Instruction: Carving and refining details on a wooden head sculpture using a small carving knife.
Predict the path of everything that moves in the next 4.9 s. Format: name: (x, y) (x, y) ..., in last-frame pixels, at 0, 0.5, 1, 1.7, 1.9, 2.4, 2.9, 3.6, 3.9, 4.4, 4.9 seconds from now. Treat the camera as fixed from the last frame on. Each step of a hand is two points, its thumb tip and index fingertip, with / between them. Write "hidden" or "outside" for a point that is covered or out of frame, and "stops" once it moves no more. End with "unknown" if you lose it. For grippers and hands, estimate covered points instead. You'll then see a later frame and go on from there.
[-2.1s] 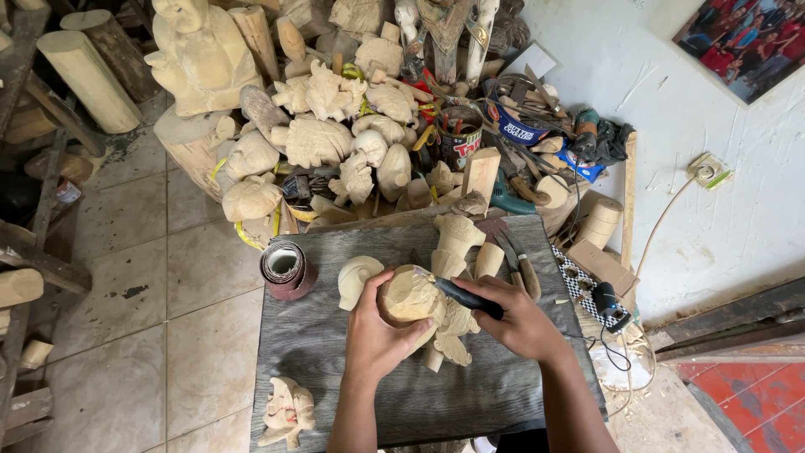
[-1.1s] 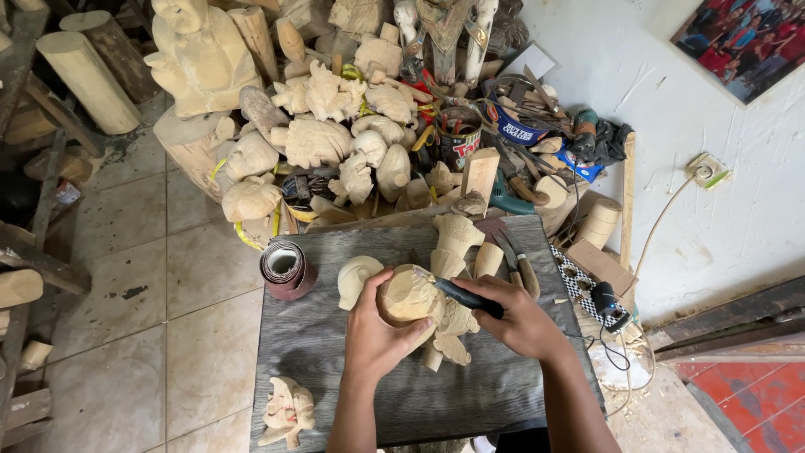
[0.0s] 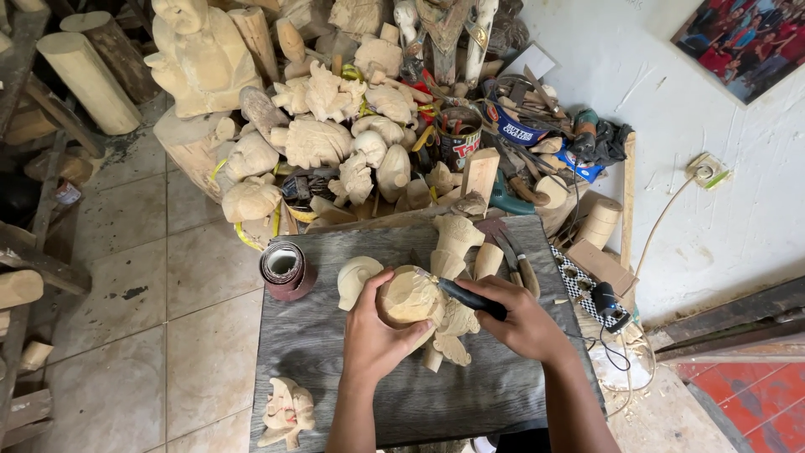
left hand: (428, 325)/(392, 274) (429, 326)/(392, 276) (428, 326)/(393, 277) (433, 323)/(387, 264) (431, 321)/(384, 267) (433, 328)/(393, 271) (428, 319)/(374, 266) (443, 324)/(392, 267) (436, 332)/(387, 268) (444, 335)/(398, 273) (435, 320)/(385, 263)
right hand: (479, 312)/(454, 280) (479, 315)/(455, 281) (479, 315)/(455, 281) (475, 314)/(452, 280) (473, 313)/(450, 280) (475, 315)/(451, 281) (476, 318)/(452, 283) (443, 318)/(440, 283) (448, 317)/(447, 300) (452, 314)/(451, 285) (468, 305)/(459, 277)

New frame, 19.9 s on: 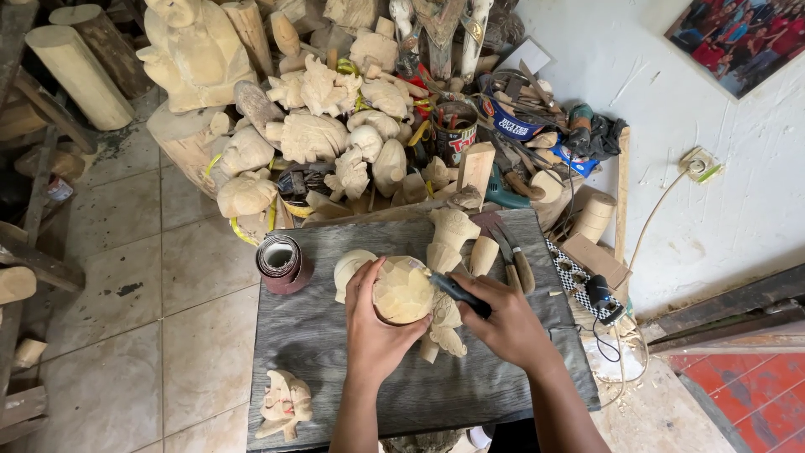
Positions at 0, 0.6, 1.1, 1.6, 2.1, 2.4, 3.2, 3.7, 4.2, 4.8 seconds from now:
rough-carved wooden head: (404, 291) (402, 291) (401, 292) (399, 299) (404, 308) (400, 308) (396, 302) stops
left hand: (430, 317)/(381, 260) (429, 318)/(379, 260) (429, 321)/(378, 261) (420, 329)/(373, 275) (392, 330)/(390, 268) (380, 323)/(381, 273) (369, 314)/(367, 272) stops

